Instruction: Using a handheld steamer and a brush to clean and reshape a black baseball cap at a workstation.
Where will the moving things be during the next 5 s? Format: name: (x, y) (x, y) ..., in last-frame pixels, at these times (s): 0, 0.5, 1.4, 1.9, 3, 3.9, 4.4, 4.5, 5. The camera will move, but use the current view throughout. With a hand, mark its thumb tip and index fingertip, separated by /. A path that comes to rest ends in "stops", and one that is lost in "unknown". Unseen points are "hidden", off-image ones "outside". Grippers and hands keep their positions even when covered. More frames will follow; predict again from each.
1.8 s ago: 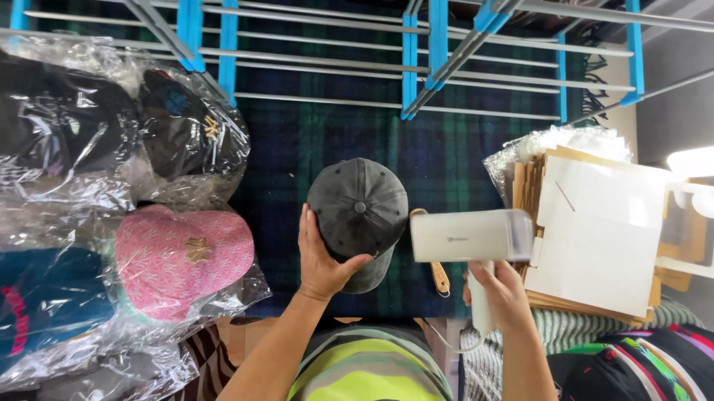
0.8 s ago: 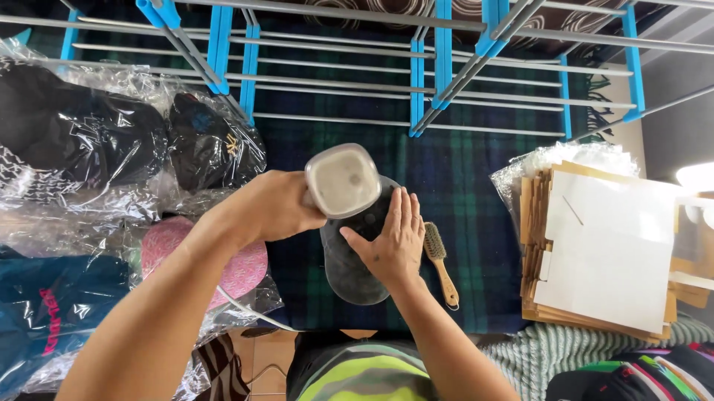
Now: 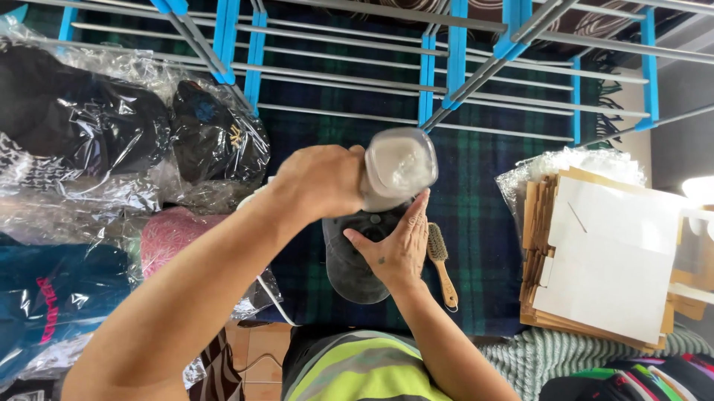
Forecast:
black baseball cap: (359, 239) (362, 235) (363, 235) (361, 236) (367, 236) (368, 234) (365, 221) (367, 223) (367, 231)
white handheld steamer: (396, 170) (343, 134) (314, 148) (375, 120) (284, 259) (313, 297) (349, 293) (346, 302) (337, 297)
left hand: (353, 192)/(354, 172) (337, 164)/(324, 145) (300, 178)/(292, 172) (348, 134)/(340, 128) (302, 281)/(296, 290) (323, 305)/(306, 300) (336, 310)/(333, 304) (340, 317)/(335, 315) (333, 309)/(326, 314)
right hand: (346, 236)/(428, 194) (347, 236)/(399, 181) (356, 231)/(399, 189) (356, 231)/(398, 187) (363, 195)/(376, 168) (371, 192)/(379, 166) stops

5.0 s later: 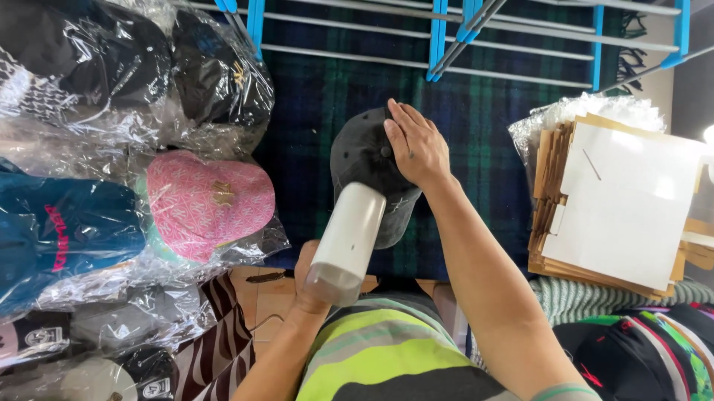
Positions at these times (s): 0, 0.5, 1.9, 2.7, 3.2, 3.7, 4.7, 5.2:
white handheld steamer: (346, 244) (312, 235) (440, 229) (410, 185) (443, 246) (331, 232) (458, 126) (460, 118)
left hand: (342, 256)/(335, 261) (317, 245)/(295, 237) (337, 213)/(308, 206) (343, 213)/(344, 209) (337, 215)/(342, 213) (329, 232)/(337, 229) (406, 188)/(358, 141) (406, 191)/(360, 139)
right hand: (386, 123)/(388, 99) (387, 124)/(391, 101) (433, 265)/(450, 224) (409, 225)/(433, 207) (434, 275)/(457, 262) (352, 262)/(363, 233) (442, 167)/(464, 155) (456, 155)/(475, 153)

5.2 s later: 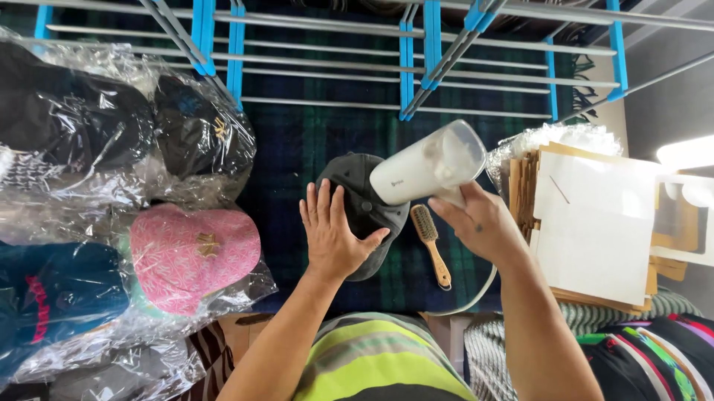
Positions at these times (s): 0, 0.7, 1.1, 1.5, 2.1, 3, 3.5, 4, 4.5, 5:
white handheld steamer: (430, 166) (477, 150) (461, 183) (421, 136) (490, 223) (267, 193) (274, 171) stops
wooden bristle brush: (431, 245) (431, 245) (431, 245) (431, 245) (431, 245) (428, 236) (430, 238) (453, 236) (446, 213) (438, 201)
left hand: (387, 231)/(339, 186) (378, 163)/(380, 159) (366, 149)/(369, 146) (369, 217)/(322, 175) (364, 218)/(313, 182) (285, 220)/(267, 216) (302, 192)/(278, 189) (307, 243)/(300, 238) (324, 226)/(296, 201) (324, 199)/(317, 180)
right hand: (428, 201)/(446, 196) (469, 177)/(474, 188) (462, 210)/(470, 227) (432, 161)/(441, 161) (488, 248)/(479, 249) (428, 249)/(430, 244) (430, 244)/(445, 235) (440, 245)/(444, 241) (420, 210)/(417, 201) (417, 198)/(410, 188)

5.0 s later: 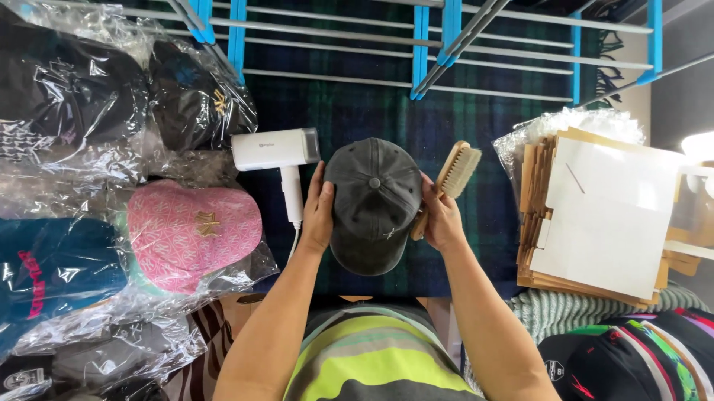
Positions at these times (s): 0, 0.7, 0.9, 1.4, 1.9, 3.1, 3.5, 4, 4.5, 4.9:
black baseball cap: (371, 205) (369, 204) (370, 205) (366, 209) (367, 206) (370, 201) (371, 199) (384, 175) (372, 192) (373, 191)
wooden bristle brush: (447, 187) (420, 239) (458, 228) (399, 162) (429, 195) (416, 178) (425, 158) (366, 138) (372, 117) (380, 116)
left hand: (329, 182)/(321, 161) (329, 231)/(327, 218) (331, 234)/(309, 215) (336, 243)/(324, 225) (373, 235)/(329, 190) (380, 241)/(321, 187) (380, 240)/(321, 186) (367, 171)/(354, 139) (365, 113)/(361, 117) (381, 115)/(359, 119)
right hand: (426, 183)/(418, 172) (396, 238)/(397, 243) (436, 233)/(450, 237) (423, 186)/(419, 164) (436, 214)/(435, 204) (435, 205)/(428, 191) (441, 172)/(438, 170) (371, 210)/(376, 179) (368, 219)/(366, 208) (368, 218)/(367, 209)

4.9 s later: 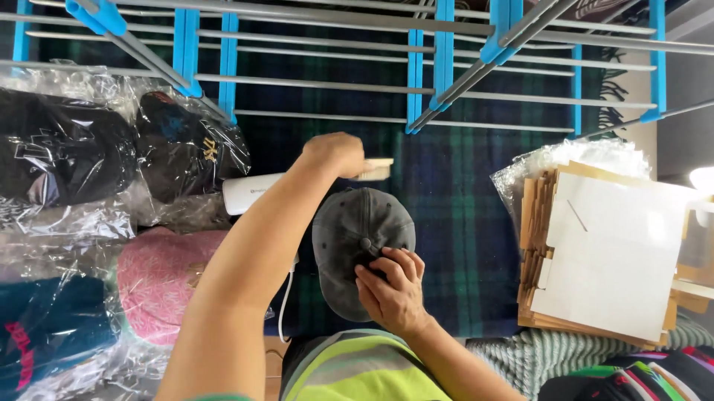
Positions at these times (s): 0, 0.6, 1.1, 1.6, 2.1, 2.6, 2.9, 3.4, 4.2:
wooden bristle brush: (369, 170) (349, 225) (298, 237) (371, 238) (344, 183) (372, 246) (357, 252) (430, 218) (429, 260)
left hand: (370, 168)/(348, 170) (337, 237)/(335, 203) (294, 249)/(288, 232) (360, 252)/(368, 219) (340, 182)/(333, 189) (400, 268)/(382, 253) (380, 295)/(336, 260) (370, 294)/(310, 261) (335, 287)/(332, 276)
right hand: (359, 278)/(356, 270) (357, 281)/(356, 271) (353, 277)/(359, 256) (353, 282)/(359, 260) (355, 282)/(356, 260) (383, 285)/(383, 250) (383, 268)/(378, 240) (436, 238)/(429, 230) (426, 286)/(426, 283)

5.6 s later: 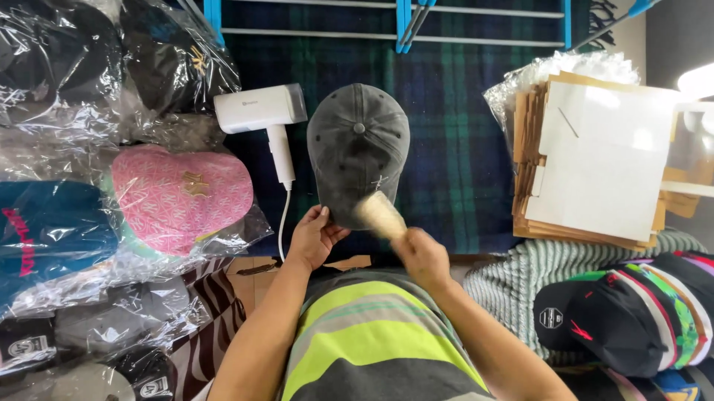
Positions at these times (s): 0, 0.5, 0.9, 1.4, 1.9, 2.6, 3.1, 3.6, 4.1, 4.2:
wooden bristle brush: (386, 221) (339, 225) (436, 200) (467, 132) (437, 168) (322, 166) (284, 115) (307, 175) (299, 161) (294, 159)
left hand: (325, 208)/(326, 211) (314, 207)/(318, 213) (326, 211)/(328, 215) (326, 209)/(331, 212) (327, 210)/(332, 214) (329, 186)/(318, 171) (287, 132)/(266, 112) (308, 194)/(291, 173) (298, 172)/(293, 161) (292, 173)/(285, 161)
right hand: (395, 241)/(404, 241) (359, 242)/(368, 234) (443, 221)/(453, 222) (461, 157)/(472, 160) (432, 190)/(425, 201) (376, 194)/(377, 176) (383, 148)/(384, 137) (370, 117)/(371, 96) stops

